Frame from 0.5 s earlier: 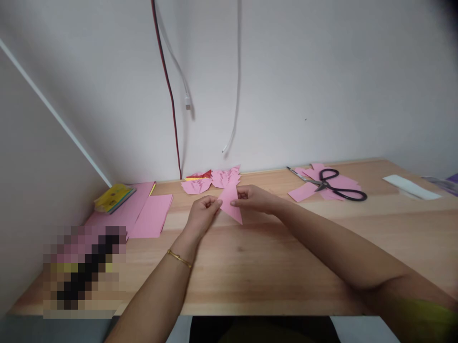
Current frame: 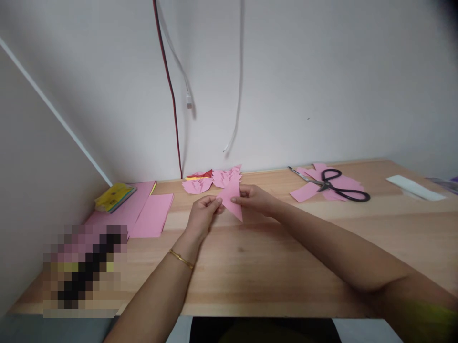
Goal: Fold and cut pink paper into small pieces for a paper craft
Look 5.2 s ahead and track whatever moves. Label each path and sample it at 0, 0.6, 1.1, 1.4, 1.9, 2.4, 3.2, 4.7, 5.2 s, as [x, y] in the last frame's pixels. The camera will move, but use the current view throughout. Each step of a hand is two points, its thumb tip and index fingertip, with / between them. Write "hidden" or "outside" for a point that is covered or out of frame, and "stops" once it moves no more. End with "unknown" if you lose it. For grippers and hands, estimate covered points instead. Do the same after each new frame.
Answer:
left hand: [223, 198]/[222, 205] [222, 199]/[222, 207] [221, 198]/[220, 207] [216, 195]/[216, 204] [219, 197]/[218, 201] [216, 198]/[215, 200] [230, 202]/[231, 206] [229, 206]/[227, 210] [229, 208]/[227, 211]

